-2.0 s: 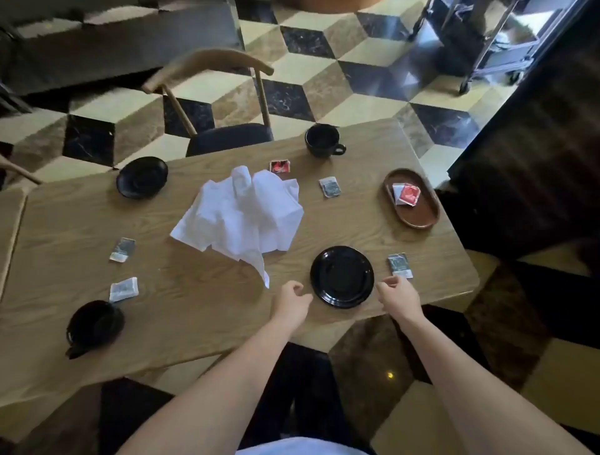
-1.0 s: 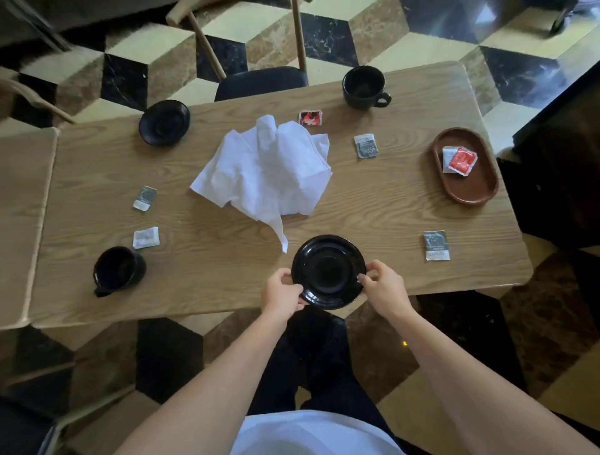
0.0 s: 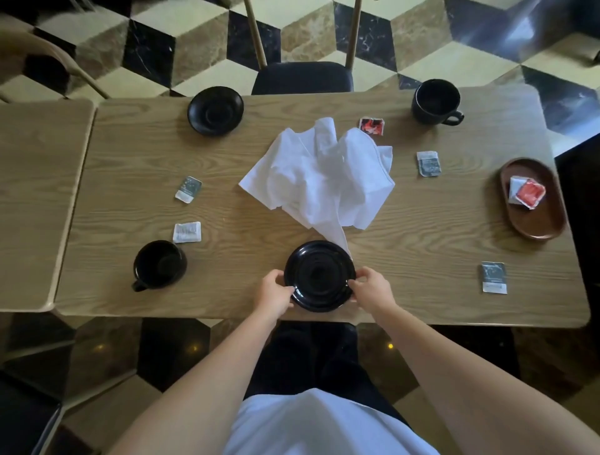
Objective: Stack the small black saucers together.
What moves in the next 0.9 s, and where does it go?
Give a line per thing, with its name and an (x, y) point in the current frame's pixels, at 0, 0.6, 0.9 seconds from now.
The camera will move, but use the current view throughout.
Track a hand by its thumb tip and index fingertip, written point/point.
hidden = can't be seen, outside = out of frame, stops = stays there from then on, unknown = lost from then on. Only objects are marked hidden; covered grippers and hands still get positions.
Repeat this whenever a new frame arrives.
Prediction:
glossy black saucer: (320, 276) (332, 285) (332, 285)
left hand: (291, 287)/(288, 277) (215, 175)/(216, 174) (193, 127)/(180, 126)
right hand: (351, 281)/(350, 279) (305, 145)/(300, 153) (256, 115)/(254, 120)

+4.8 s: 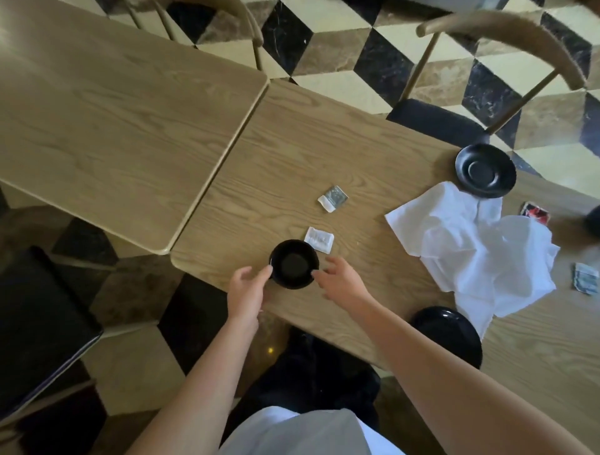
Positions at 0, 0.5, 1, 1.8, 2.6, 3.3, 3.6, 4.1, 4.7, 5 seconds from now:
black cup: (293, 264) (309, 268) (425, 353) (437, 349) (444, 349) stops
black cup: (593, 221) (593, 221) (593, 221) (593, 221) (593, 221) (593, 221) outside outside (520, 162) (497, 164)
left hand: (269, 265)/(251, 265) (290, 272)/(276, 262) (411, 351)/(392, 334) (432, 346)/(413, 330) (445, 313)/(431, 308) outside/(595, 205) outside/(583, 196) (599, 201)/(594, 203) (509, 152)/(510, 153) (483, 158)/(486, 160)
right hand: (313, 270)/(326, 255) (331, 278)/(324, 260) (448, 381)/(456, 363) (467, 382)/(467, 360) (479, 368)/(478, 367) outside outside outside (542, 170)/(535, 168) (519, 172)/(511, 173)

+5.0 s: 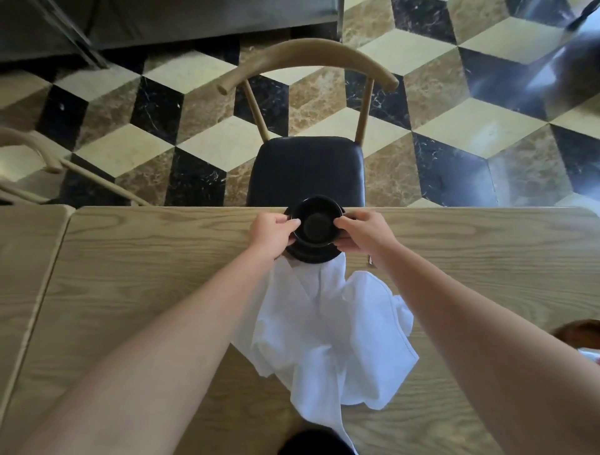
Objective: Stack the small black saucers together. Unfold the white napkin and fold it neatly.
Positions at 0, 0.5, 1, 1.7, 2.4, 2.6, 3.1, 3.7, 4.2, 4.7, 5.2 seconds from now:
white cloth napkin: (323, 336) (323, 336) (323, 336) (319, 336) (311, 374) (292, 392) (276, 398) (323, 440) outside outside (10, 390)
left hand: (298, 222)/(298, 226) (299, 221)/(292, 217) (314, 313)/(306, 308) (312, 357)/(304, 377) outside/(288, 400) (246, 439)/(262, 418) (82, 417)/(139, 409) outside outside outside outside
right hand: (338, 225)/(334, 227) (337, 224)/(334, 224) (358, 290)/(366, 283) (359, 369)/(367, 373) (319, 433)/(321, 421) (344, 449)/(344, 429) outside/(417, 439) outside outside unknown

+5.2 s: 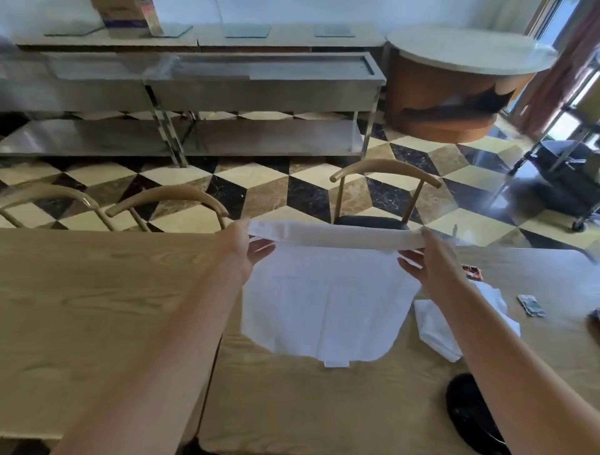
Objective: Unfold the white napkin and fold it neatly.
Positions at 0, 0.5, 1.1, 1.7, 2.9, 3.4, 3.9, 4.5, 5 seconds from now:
white cloth napkin: (328, 291) (313, 211) (310, 323) (308, 313) (309, 293) (309, 293) (309, 288) (309, 291) (308, 294)
left hand: (251, 219)/(262, 223) (232, 203)/(243, 201) (236, 386)/(234, 385) (228, 347)/(229, 340) (247, 268)/(246, 271) (247, 268)/(246, 270) (299, 310)/(302, 310) (237, 322)/(246, 317) (348, 325)/(350, 324)
right hand: (419, 230)/(418, 231) (391, 215)/(392, 212) (371, 386)/(374, 383) (386, 354)/(391, 348) (367, 264)/(372, 273) (366, 263)/(370, 272) (310, 305)/(307, 304) (377, 317)/(370, 316) (359, 266)/(349, 260)

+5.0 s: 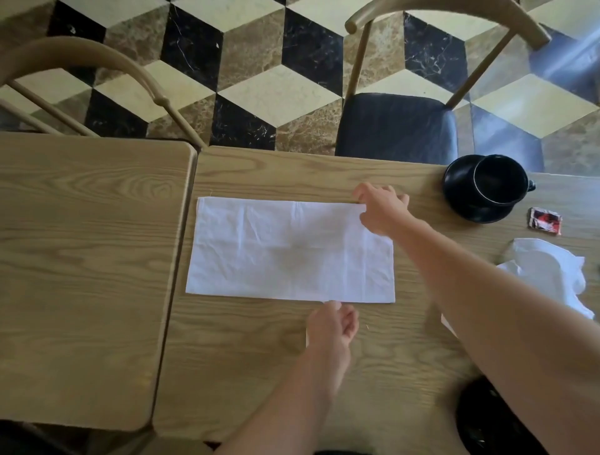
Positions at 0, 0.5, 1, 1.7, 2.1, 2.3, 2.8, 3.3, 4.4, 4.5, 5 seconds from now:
white cloth napkin: (292, 250) (271, 260) (283, 348) (335, 203) (304, 325) (305, 347) (312, 304) (318, 275) stops
left hand: (344, 310)/(347, 307) (327, 288)/(342, 308) (206, 377)/(252, 322) (221, 228)/(209, 160) (243, 396)/(239, 383) (254, 452)/(255, 394) (249, 352)/(269, 338) (274, 237)/(276, 247) (301, 313)/(303, 318) (290, 312)/(293, 315) (251, 310)/(250, 309)
right hand: (374, 214)/(360, 200) (302, 241)/(308, 237) (310, 338)/(289, 370) (435, 226)/(434, 225) (338, 397)/(335, 402) (349, 419)/(352, 419) (387, 354)/(370, 340) (363, 250)/(373, 262) (306, 324)/(306, 324) (329, 320)/(322, 323) (368, 321)/(370, 319)

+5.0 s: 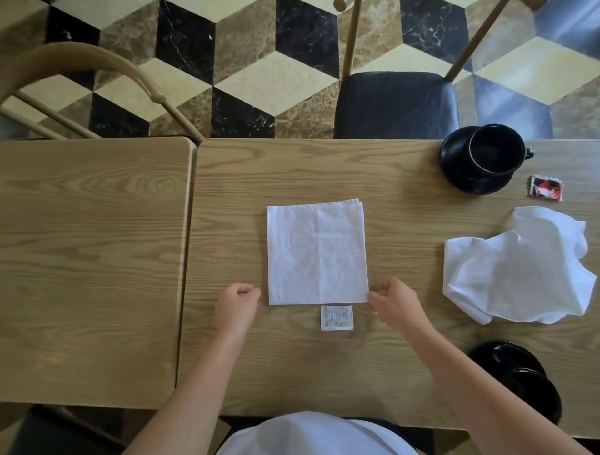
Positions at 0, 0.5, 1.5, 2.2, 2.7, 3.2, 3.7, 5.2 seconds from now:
white cloth napkin: (317, 253) (315, 252) (314, 297) (315, 294) (315, 292) (313, 295) (303, 293) (297, 289)
left hand: (258, 291)/(257, 291) (268, 279)/(266, 281) (258, 296)/(267, 300) (293, 301)/(291, 304) (297, 320)/(297, 319) (278, 301)/(281, 308) (323, 328)/(326, 335) (265, 271)/(272, 278)
right hand: (371, 296)/(373, 294) (360, 278)/(355, 283) (366, 300)/(367, 297) (342, 291)/(338, 292) (321, 314)/(318, 318) (344, 280)/(344, 266) (320, 283)/(324, 282) (314, 268)/(310, 275)

